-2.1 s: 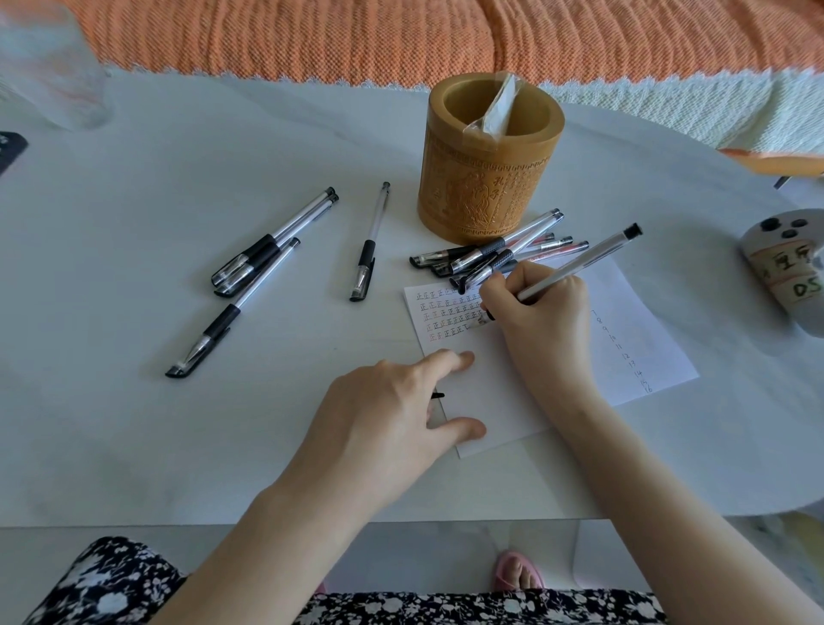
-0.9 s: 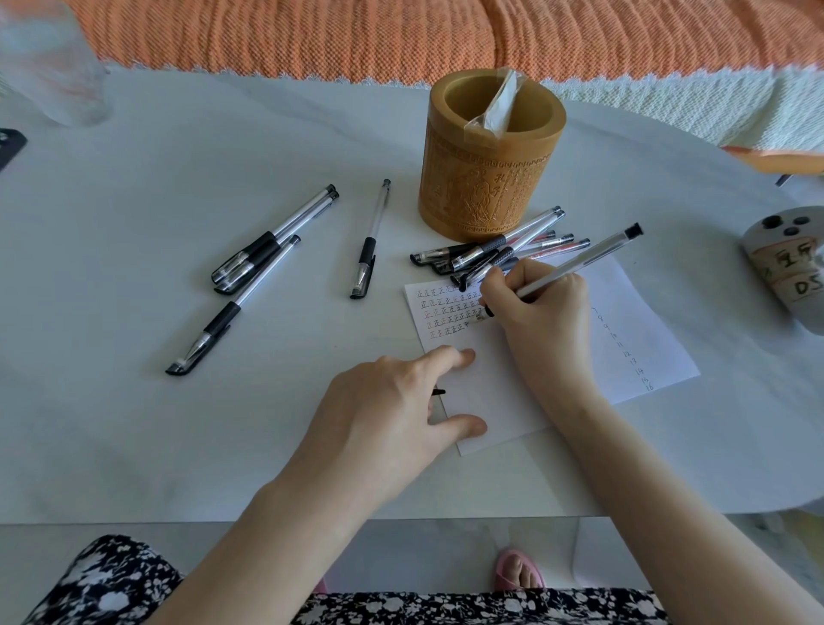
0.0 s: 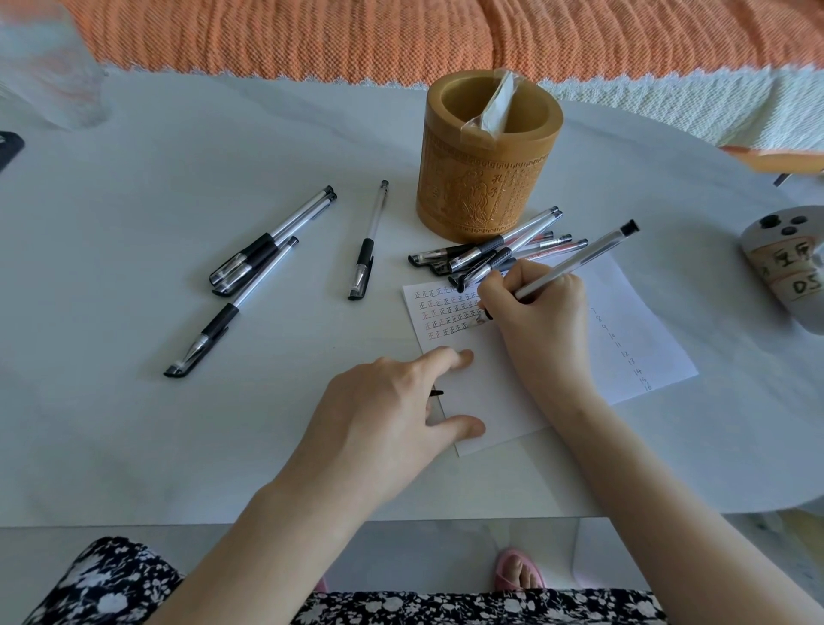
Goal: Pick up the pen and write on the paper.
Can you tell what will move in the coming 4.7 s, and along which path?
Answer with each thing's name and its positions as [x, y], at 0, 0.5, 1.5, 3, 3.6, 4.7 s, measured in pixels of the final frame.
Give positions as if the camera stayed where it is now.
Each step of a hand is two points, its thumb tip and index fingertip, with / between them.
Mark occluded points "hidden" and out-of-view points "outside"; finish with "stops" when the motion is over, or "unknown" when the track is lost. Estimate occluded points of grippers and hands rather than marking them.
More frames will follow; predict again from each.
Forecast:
clear gel pen with black grip: [559, 271] [562, 269] [538, 297] [499, 291] [485, 264] [503, 243]
left hand: [496, 412]/[481, 337] [498, 409]/[482, 332] [482, 370]/[475, 328] [457, 331]/[437, 372] [463, 310]/[444, 335] [314, 305]/[330, 298]
right hand: [490, 286]/[510, 315] [492, 284]/[518, 316] [474, 276]/[468, 333] [481, 287]/[461, 309] [456, 288]/[452, 309] [523, 251]/[502, 246]

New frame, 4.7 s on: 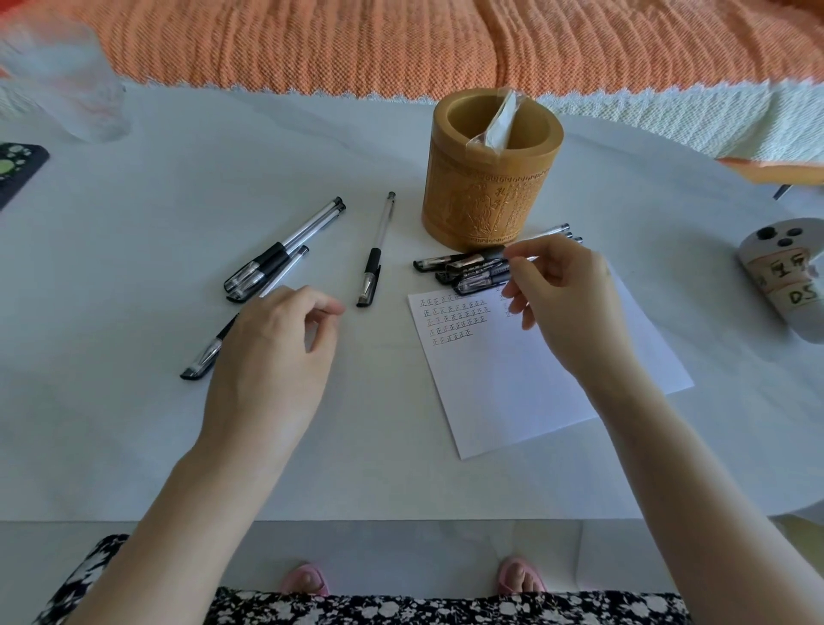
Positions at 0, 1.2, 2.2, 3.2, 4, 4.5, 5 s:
clear gel pen with black grip: [237, 320] [438, 313] [506, 288] [584, 283] [566, 290] stops
left hand: [324, 312]/[339, 306] [423, 332]/[415, 310] [471, 319]/[462, 320] [518, 413]/[511, 336] stops
right hand: [525, 262]/[504, 257] [456, 263]/[432, 291] [525, 236]/[497, 277] [497, 258]/[513, 300] [503, 287]/[528, 320] [500, 284]/[525, 320] [505, 290]/[528, 318]

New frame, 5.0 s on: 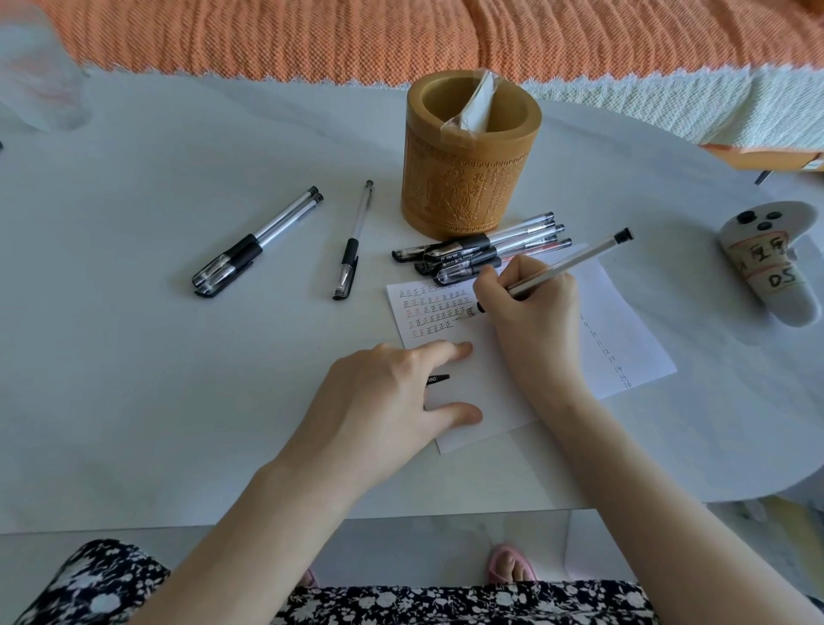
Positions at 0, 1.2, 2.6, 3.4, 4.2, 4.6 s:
clear gel pen with black grip: [543, 277] [545, 277] [545, 275] [591, 262] [521, 299] [513, 279]
left hand: [494, 401]/[485, 326] [494, 403]/[484, 329] [494, 400]/[483, 326] [485, 372]/[464, 349] [465, 347]/[462, 299] [440, 308]/[454, 324]
right hand: [486, 279]/[510, 307] [485, 281]/[508, 308] [484, 284]/[508, 305] [512, 235]/[542, 277] [440, 304]/[461, 338] [473, 284]/[463, 298]

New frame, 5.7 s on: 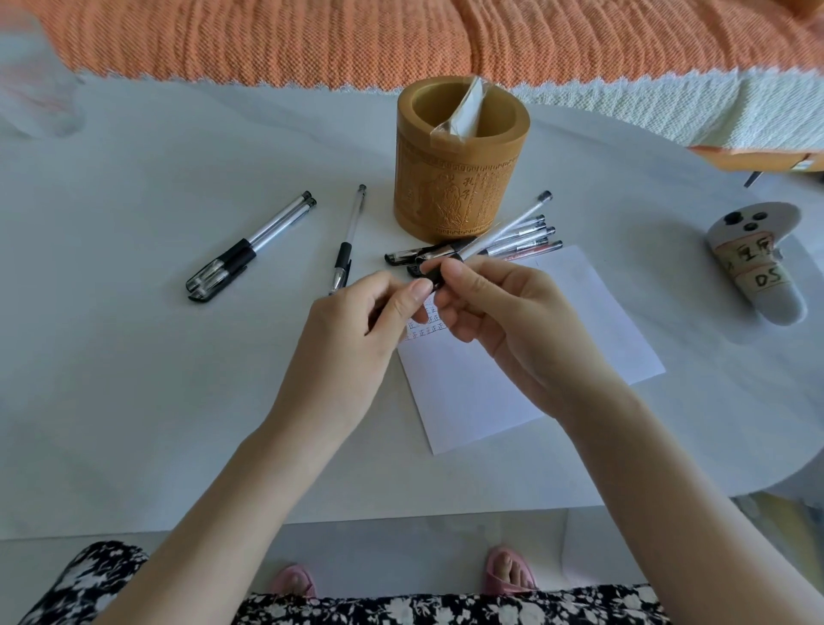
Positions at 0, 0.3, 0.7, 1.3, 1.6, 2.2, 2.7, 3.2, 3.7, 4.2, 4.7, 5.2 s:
clear gel pen with black grip: [474, 247] [472, 255] [492, 230] [491, 216] [487, 235] [490, 242] stops
clear gel pen with black grip: [254, 253] [254, 253] [254, 253] [254, 253] [254, 253] [254, 253] [263, 267] [332, 236] [458, 269] [474, 275] [592, 250] [562, 285]
left hand: [427, 277]/[417, 322] [419, 285]/[410, 325] [388, 262]/[414, 290] [352, 273]/[371, 299] [363, 281]/[378, 303] [259, 283]/[271, 258] [253, 282]/[242, 273] [308, 264]/[313, 257] [429, 292]/[441, 303] [448, 295]/[459, 321] [480, 375]/[456, 346] [500, 427]/[497, 350]
right hand: [448, 267]/[423, 285] [440, 276]/[421, 290] [469, 236]/[450, 250] [486, 226]/[470, 239] [484, 241]/[478, 247] [423, 285]/[409, 303] [428, 280]/[414, 297] [421, 258]/[412, 262] [432, 256]/[429, 291] [458, 261]/[432, 295] [547, 231]/[562, 250] [474, 265]/[519, 310]

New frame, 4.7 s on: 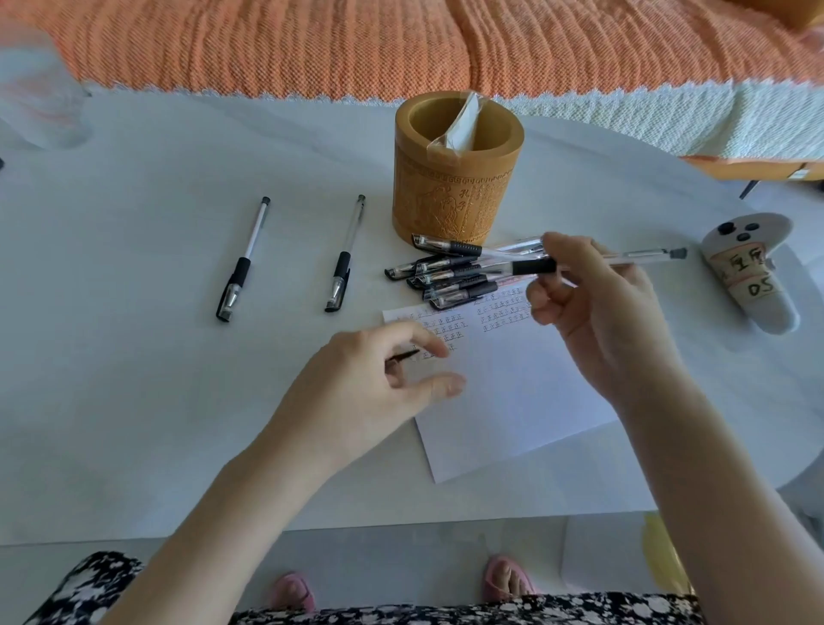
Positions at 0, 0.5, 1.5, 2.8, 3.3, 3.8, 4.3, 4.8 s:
clear gel pen with black grip: [582, 262] [553, 296] [541, 305] [544, 303] [542, 303] [543, 303] stops
left hand: [474, 383]/[451, 353] [495, 434]/[493, 358] [493, 429]/[489, 358] stops
right hand: [541, 241]/[555, 260] [469, 274]/[514, 319] [485, 297]/[504, 327] [490, 302]/[516, 325] [484, 299]/[507, 330] [486, 306]/[510, 331] [492, 305]/[514, 329] [491, 308]/[517, 328]

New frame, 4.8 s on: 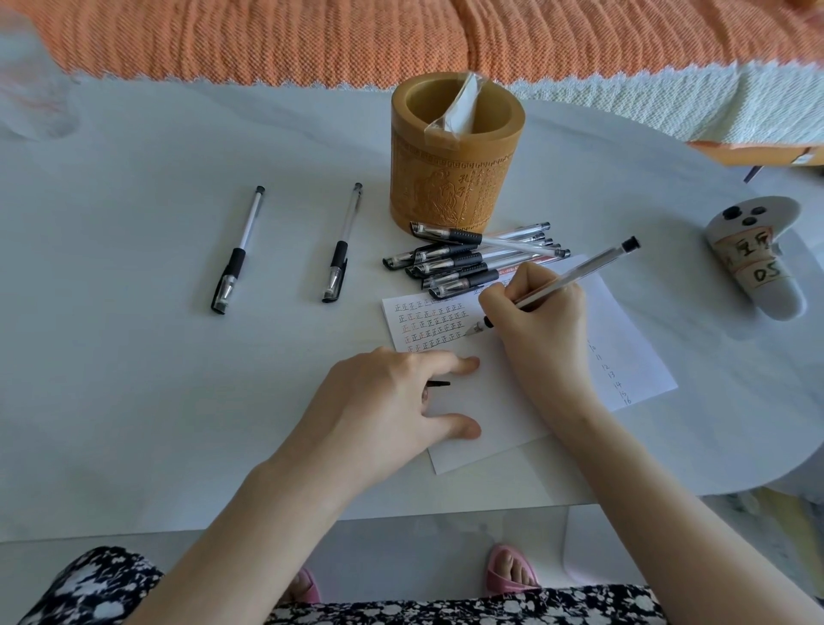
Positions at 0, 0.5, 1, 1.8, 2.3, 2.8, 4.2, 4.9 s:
clear gel pen with black grip: [552, 287] [578, 275] [510, 292] [487, 294] [491, 263] [487, 253] hidden hidden
clear gel pen with black grip and barcode label: [342, 242] [342, 242] [342, 242] [342, 242] [342, 242] [343, 242] [502, 263] [583, 261]
left hand: [493, 419]/[489, 350] [450, 351]/[480, 316] [454, 345]/[482, 295] [451, 322]/[450, 355] [450, 283]/[422, 319] [349, 277]/[330, 248] [455, 295]/[479, 306] [493, 414]/[488, 351]
right hand: [492, 297]/[519, 317] [511, 246]/[523, 289] [456, 285]/[461, 325] [461, 302]/[443, 331] [461, 259]/[454, 293] [496, 245]/[480, 274] [458, 264]/[459, 285] [543, 246]/[521, 252]

